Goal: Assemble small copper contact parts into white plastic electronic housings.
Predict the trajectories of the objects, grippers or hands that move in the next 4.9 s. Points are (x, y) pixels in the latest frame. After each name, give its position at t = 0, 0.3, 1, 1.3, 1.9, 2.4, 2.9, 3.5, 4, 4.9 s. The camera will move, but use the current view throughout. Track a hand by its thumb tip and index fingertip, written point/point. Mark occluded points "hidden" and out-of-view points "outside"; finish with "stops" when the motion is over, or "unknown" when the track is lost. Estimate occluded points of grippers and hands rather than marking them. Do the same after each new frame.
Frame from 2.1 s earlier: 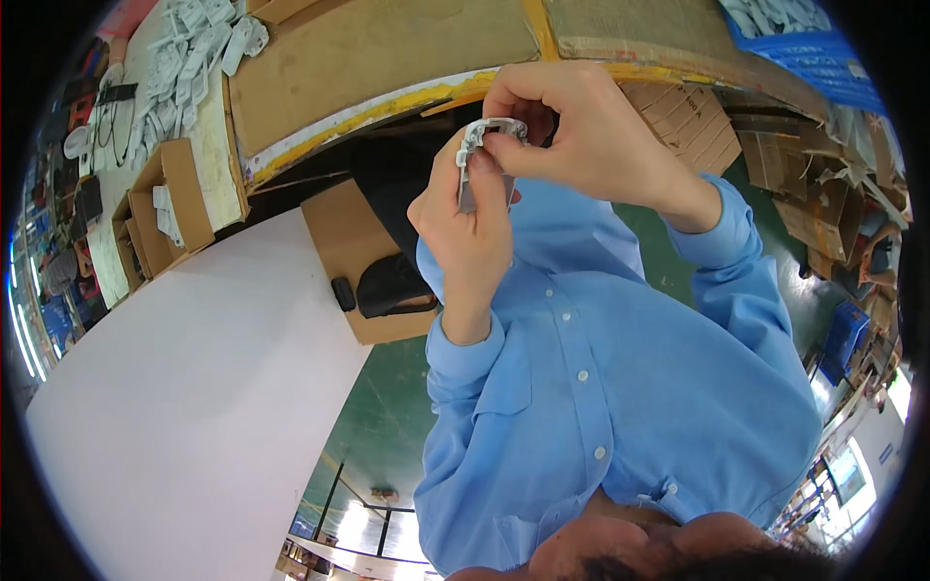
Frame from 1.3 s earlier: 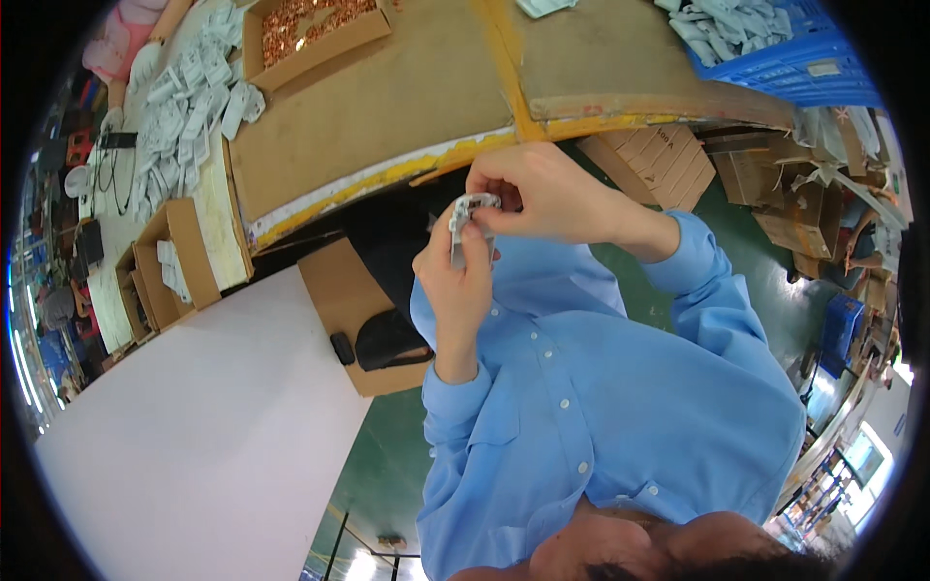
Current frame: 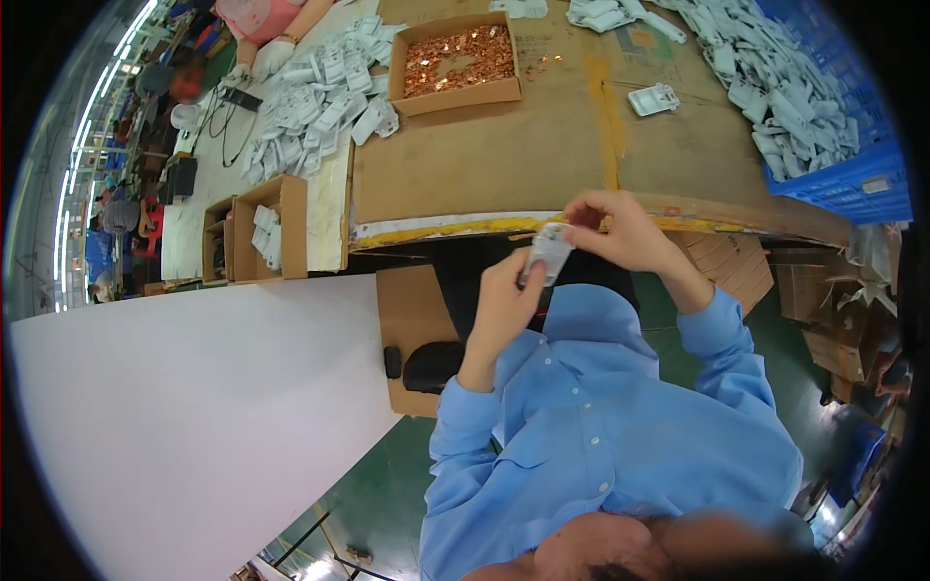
white plastic housing: (548, 253) (394, 185) (304, 136) hidden hidden hidden hidden hidden hidden hidden
white plastic housing: (652, 100) (652, 100) (645, 95) (558, 137) (521, 283) (558, 280) (532, 277) (485, 269) (482, 267) (531, 273)
small copper contact: hidden hidden hidden hidden hidden hidden hidden hidden (498, 242) (541, 249)
left hand: (541, 265)/(543, 252) (398, 197)/(400, 197) (316, 130)/(295, 131) (480, 179)/(477, 165) (531, 274)/(543, 263) (573, 275)/(580, 262) (549, 273)/(553, 260) (519, 252)/(504, 232) (519, 262)/(507, 239) (544, 275)/(538, 247)
right hand: (572, 228)/(573, 219) (637, 106)/(655, 84) (627, 110)/(661, 83) (572, 178)/(582, 102) (466, 49)/(466, 45) (475, 51)/(475, 46) (479, 51)/(477, 49) (464, 57)/(465, 55) (512, 243)/(508, 237) (541, 260)/(543, 241)

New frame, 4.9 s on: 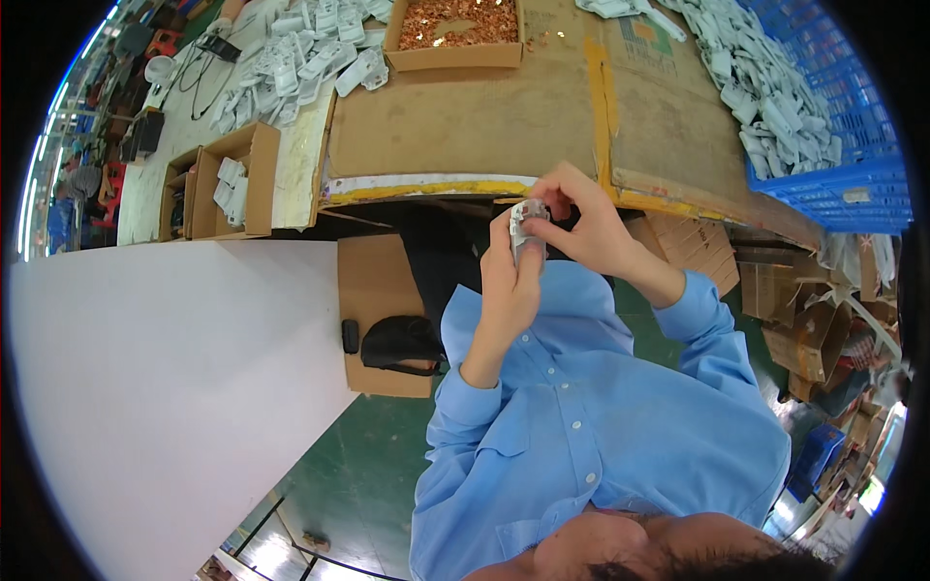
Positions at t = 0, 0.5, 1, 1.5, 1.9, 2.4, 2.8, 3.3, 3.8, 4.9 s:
white plastic housing: (527, 232) (530, 243) (535, 243) (540, 241) (545, 243) (538, 239) (520, 216) (323, 117) (306, 89) hidden
white plastic housing: (666, 25) (666, 25) (666, 25) (666, 25) (666, 25) (666, 25) (666, 25) (666, 25) (667, 28) (504, 98)
left hand: (531, 241)/(525, 212) (523, 239)/(531, 222) (532, 236)/(539, 228) (539, 238)/(546, 229) (547, 244)/(551, 231) (542, 241)/(545, 227) (515, 228)/(514, 228) (333, 126)/(333, 131) (323, 76)/(297, 81) (488, 128)/(456, 100)
right hand: (531, 225)/(535, 204) (538, 232)/(547, 216) (542, 227)/(557, 219) (550, 230)/(564, 220) (557, 239)/(564, 225) (551, 235)/(556, 221) (568, 174)/(567, 162) (660, 43)/(677, 33) (658, 47)/(675, 38) (512, 101)/(518, 89)

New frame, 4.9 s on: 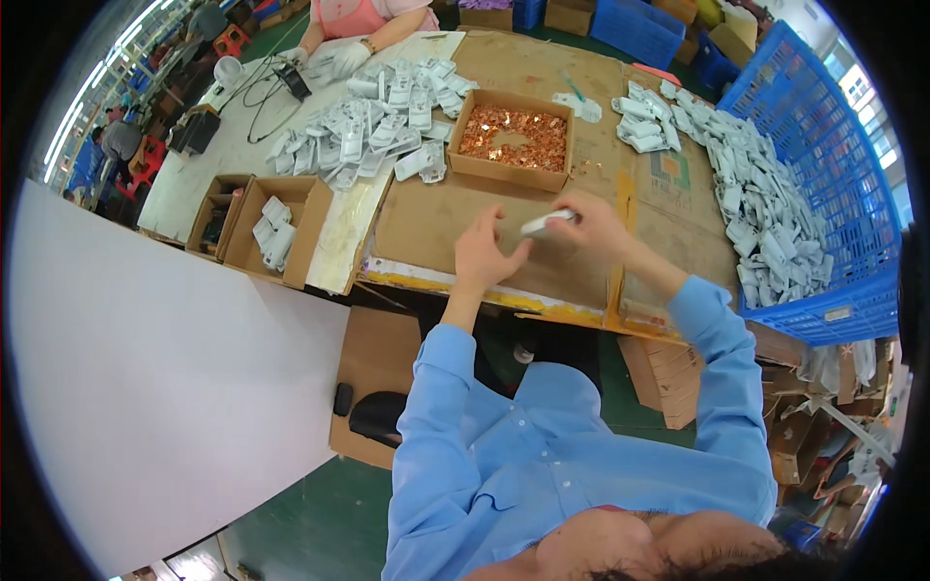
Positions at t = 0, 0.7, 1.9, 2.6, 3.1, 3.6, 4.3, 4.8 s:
white plastic housing: (548, 224) (477, 209) (468, 207) (579, 278) (662, 322) (696, 327) (676, 317) (648, 324)
left hand: (523, 242)/(501, 209) (500, 213)/(494, 208) (502, 211)/(495, 202) (569, 278)/(569, 261) (624, 312)/(626, 292) (652, 324)/(657, 302) (638, 315)/(641, 293) (617, 317)/(620, 296)
right hand: (552, 224)/(558, 212) (529, 124)/(524, 121) (518, 128)/(516, 117) (582, 268)/(586, 262) (640, 309)/(646, 304) (668, 315)/(673, 312) (653, 305)/(655, 300) (631, 307)/(636, 302)

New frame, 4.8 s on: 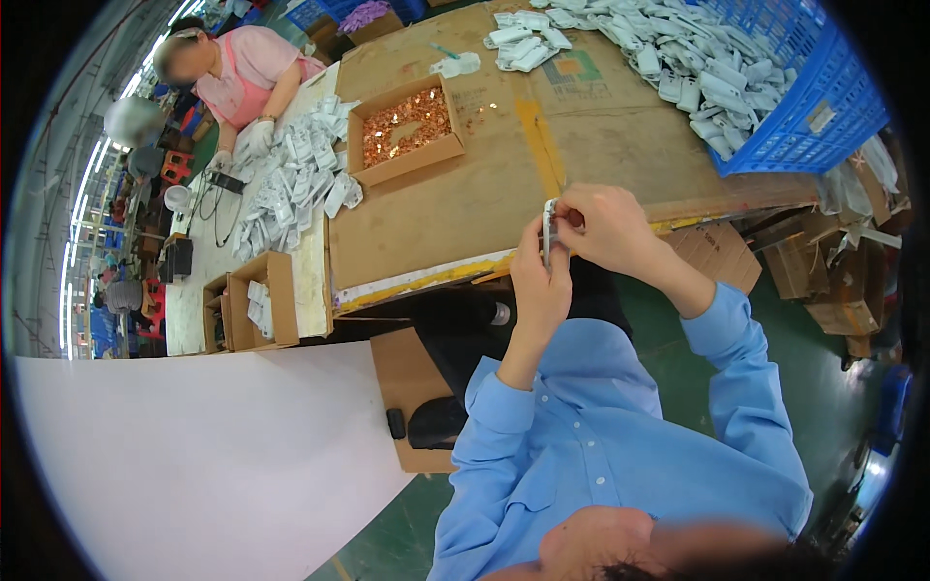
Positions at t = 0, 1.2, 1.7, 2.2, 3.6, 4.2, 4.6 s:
white plastic housing: (549, 232) (519, 224) (517, 228) (513, 230) (513, 229) (513, 236) (508, 236)
left hand: (558, 240)/(552, 218) (535, 229)/(521, 210) (529, 237)/(518, 215) (529, 235)/(518, 218) (528, 240)/(516, 215) (518, 245)/(506, 219) (519, 244)/(504, 217)
right hand: (563, 223)/(568, 216) (533, 221)/(537, 215) (531, 225)/(537, 222) (525, 223)/(527, 216) (524, 220)/(531, 215) (516, 224)/(520, 217) (518, 225)/(523, 220)

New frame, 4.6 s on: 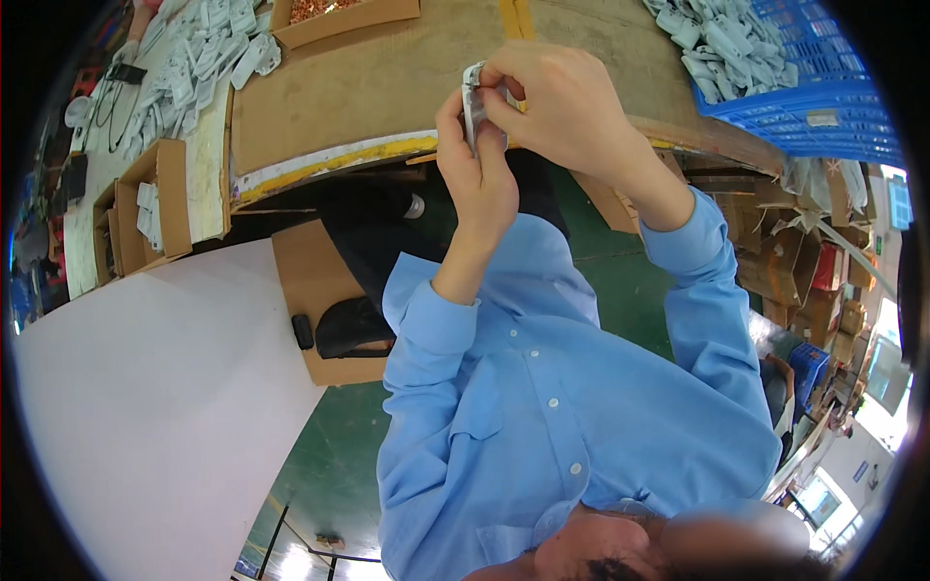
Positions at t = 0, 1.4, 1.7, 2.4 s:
left hand: (488, 119)/(474, 84) (476, 106)/(485, 107) stops

